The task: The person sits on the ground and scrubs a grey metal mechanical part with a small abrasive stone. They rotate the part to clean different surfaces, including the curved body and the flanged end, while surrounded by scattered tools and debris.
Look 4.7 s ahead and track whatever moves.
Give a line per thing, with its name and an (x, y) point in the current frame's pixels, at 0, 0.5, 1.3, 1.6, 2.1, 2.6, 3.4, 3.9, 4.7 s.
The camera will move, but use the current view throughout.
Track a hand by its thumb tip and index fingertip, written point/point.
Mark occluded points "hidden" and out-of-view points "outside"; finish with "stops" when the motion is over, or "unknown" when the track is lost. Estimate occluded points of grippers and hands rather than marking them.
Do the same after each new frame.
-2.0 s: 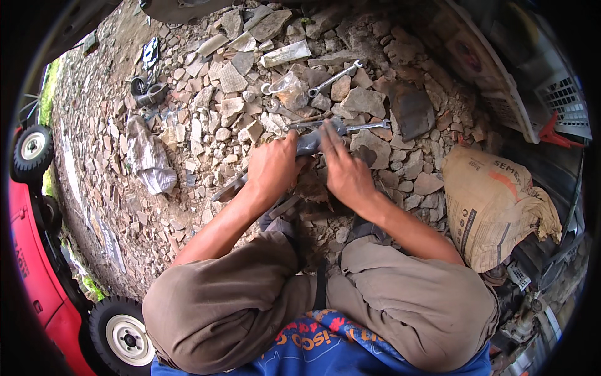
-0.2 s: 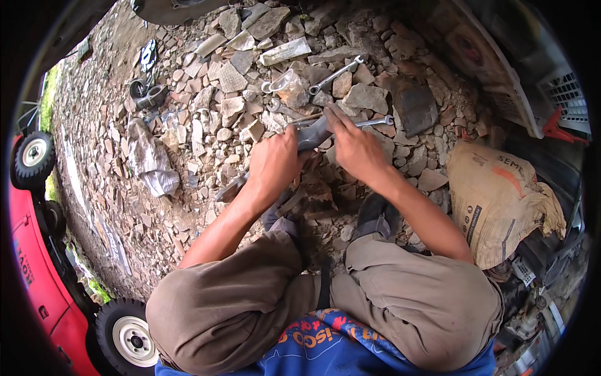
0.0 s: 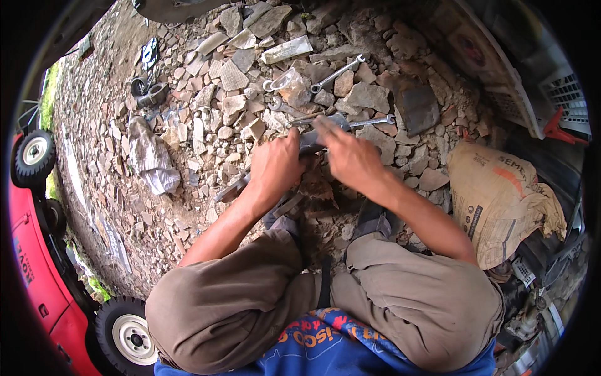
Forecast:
grey metal water pump housing: (305, 142) (312, 152) (313, 164) (315, 164) (315, 164) (314, 162) (269, 173) stops
small dark abrasive piece: (322, 123) (326, 135) (325, 144) (328, 143) (329, 151) (325, 142) (332, 136) (331, 135) (354, 130)
left hand: (306, 160)/(292, 140) (306, 167)/(296, 146) (305, 178)/(299, 160) (305, 180)/(299, 163) (306, 180)/(300, 161) (309, 178)/(303, 152) (310, 182)/(318, 151) (311, 182)/(316, 153) (309, 181)/(321, 145)
right hand: (337, 147)/(327, 120) (342, 160)/(334, 130) (341, 181)/(335, 145) (337, 182)/(336, 142) (344, 190)/(337, 149) (344, 181)/(335, 144) (327, 149)/(330, 120) (324, 148)/(331, 127) (348, 142)/(352, 112)

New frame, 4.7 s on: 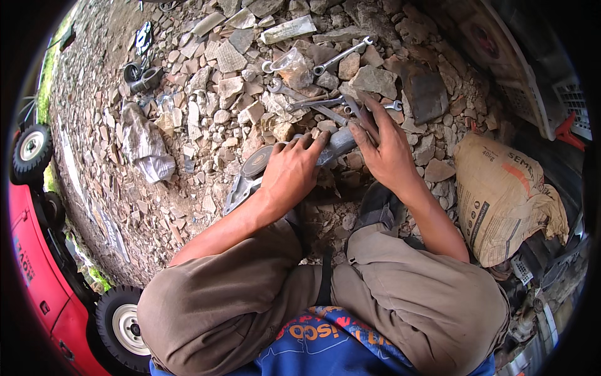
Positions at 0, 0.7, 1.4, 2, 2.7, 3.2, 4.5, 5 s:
grey metal water pump housing: (268, 160) (269, 160) (271, 159) (275, 158) (304, 155) (325, 152) (324, 152) (289, 154)
small dark abrasive piece: (360, 116) (356, 137) (356, 142) (343, 156) (357, 146) (357, 144) (362, 134) (396, 121)
left hand: (309, 168)/(323, 131) (308, 162)/(317, 135) (312, 163)/(340, 124) (314, 166)/(320, 133) (316, 141)/(309, 146) (324, 149)/(323, 134) (312, 169)/(318, 133) (319, 166)/(356, 143)
right hand: (353, 128)/(358, 97) (361, 166)/(348, 131) (358, 175)/(346, 140) (357, 173)/(346, 139) (359, 170)/(360, 130) (360, 169)/(351, 132) (373, 154)/(369, 117) (391, 122)/(395, 110)

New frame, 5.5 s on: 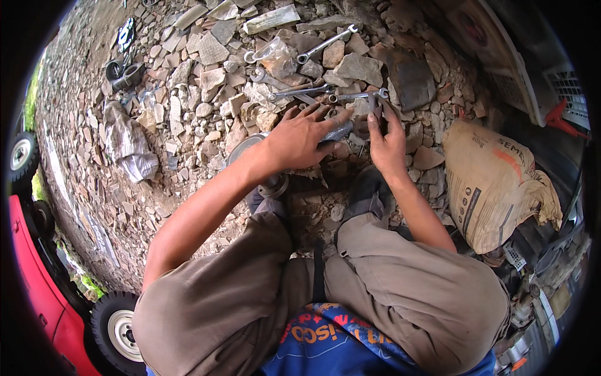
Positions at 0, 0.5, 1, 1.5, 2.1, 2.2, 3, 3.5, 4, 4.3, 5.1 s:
grey metal water pump housing: (272, 155) (316, 144) (314, 144) (315, 142) (320, 147) (320, 146) (318, 143) (319, 141) (313, 141) (313, 142) (290, 147)
small dark abrasive piece: (376, 111) (342, 125) (338, 124) (336, 114) (340, 119) (343, 128) (341, 125) (350, 142) (326, 131) (328, 136) (359, 116)
left hand: (339, 145)/(338, 106) (313, 162)/(317, 119) (306, 161)/(315, 114) (309, 159)/(307, 111) (307, 162)/(313, 124) (309, 163)/(312, 121) (311, 163)/(309, 112) (310, 160)/(308, 116) (317, 157)/(319, 114) (315, 162)/(308, 114) (265, 191)/(264, 131)
right hand: (371, 114)/(380, 96) (353, 155)/(338, 124) (351, 157)/(336, 122) (348, 144)/(335, 112) (349, 154)/(340, 118) (351, 164)/(342, 126) (349, 158)/(341, 123) (363, 172)/(350, 138) (342, 162)/(331, 126) (343, 161)/(333, 128) (362, 128)/(354, 112)

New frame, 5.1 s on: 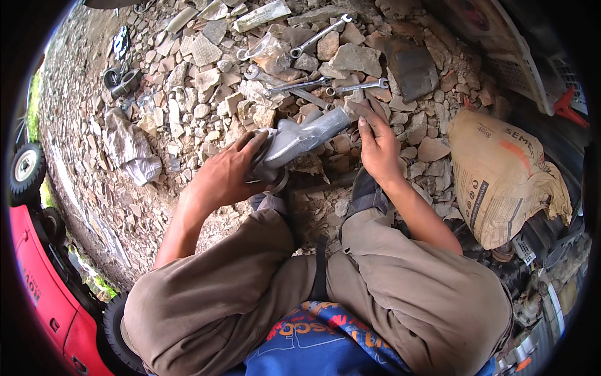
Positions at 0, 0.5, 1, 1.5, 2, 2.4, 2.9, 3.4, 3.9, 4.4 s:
grey metal water pump housing: (286, 144) (282, 147) (295, 156) (297, 124) (300, 123) (297, 123) (296, 120) (299, 130) stops
small dark abrasive piece: (357, 108) (354, 114) (363, 111) (374, 109) (387, 106) (360, 108) (350, 105) (356, 115) (358, 120) (361, 118)
left hand: (264, 190)/(259, 130) (226, 202)/(243, 149) (239, 192)/(264, 144) (252, 130)/(247, 114) (249, 119)/(258, 113) (246, 114)/(253, 116) (246, 112)/(253, 116) (252, 126)/(258, 118) stops
right hand: (361, 121)/(351, 104) (336, 121)/(338, 106) (385, 115)/(381, 109) (383, 91)/(374, 97) (379, 119)/(392, 85) (367, 132)/(365, 97) (361, 128)/(360, 91) (368, 138)/(364, 102) (370, 143)/(365, 105) (376, 139)/(373, 98)

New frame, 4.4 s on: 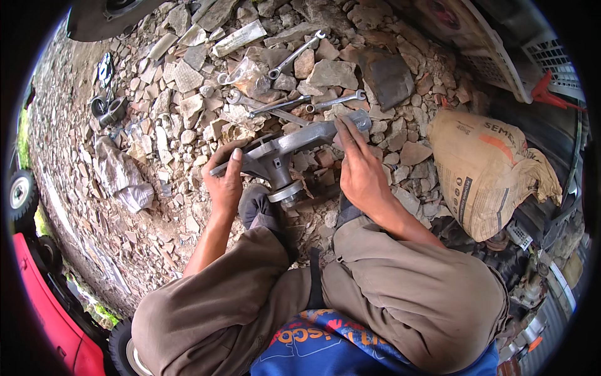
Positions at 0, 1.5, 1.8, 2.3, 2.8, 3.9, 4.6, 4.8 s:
grey metal water pump housing: (280, 150) (275, 140) (278, 140) (280, 143) (280, 140) (278, 142) (275, 131) (273, 124)
small dark abrasive piece: (341, 132) (322, 124) (333, 122) (334, 129) (333, 129) (350, 119) (319, 111) (331, 97)
left hand: (238, 148)/(242, 142) (235, 134)/(240, 134) (235, 137)/(240, 137) (234, 141)/(239, 138) (232, 138)/(239, 135) (233, 143)/(239, 136) (224, 128)/(235, 130) (219, 123)/(223, 125)
right hand: (357, 150)/(351, 112) (323, 136)/(319, 105) (339, 135)/(331, 101) (346, 143)/(336, 109) (342, 146)/(330, 114) (351, 140)/(347, 105) (333, 138)/(315, 110) (337, 128)/(326, 96)

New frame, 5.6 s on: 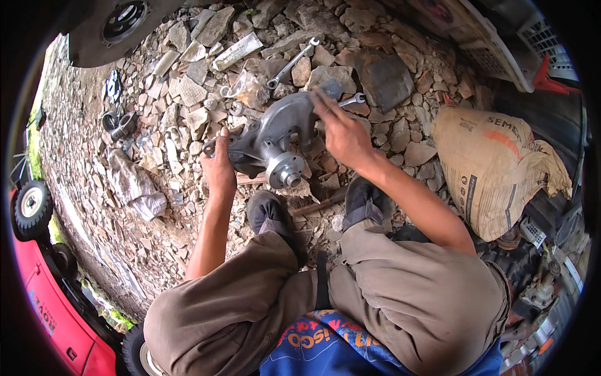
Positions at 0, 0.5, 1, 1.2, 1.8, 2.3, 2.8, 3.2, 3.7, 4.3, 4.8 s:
grey metal water pump housing: (273, 131) (275, 128) (277, 128) (278, 132) (283, 159) (290, 158) (292, 161) stops
small dark abrasive piece: (316, 97) (325, 93) (332, 91) (336, 92) (337, 124) (347, 130) (325, 143) (313, 163) (311, 163) (314, 159) (317, 160)
left hand: (220, 132)/(231, 133) (220, 129)/(231, 131) (222, 135)/(233, 137) (227, 140)/(239, 147) (259, 172)/(263, 163) (271, 188)/(274, 179) (284, 200)/(284, 188) (279, 199)/(282, 188) stops
right hand: (329, 124)/(313, 94) (328, 124)/(321, 90) (335, 121)/(326, 87) (340, 117)/(334, 82) (339, 141)/(331, 113) (352, 134)/(356, 121) (330, 155)/(322, 138) (314, 171)/(308, 155) (313, 171)/(308, 158) (317, 162)/(315, 154) (318, 164)/(315, 156)

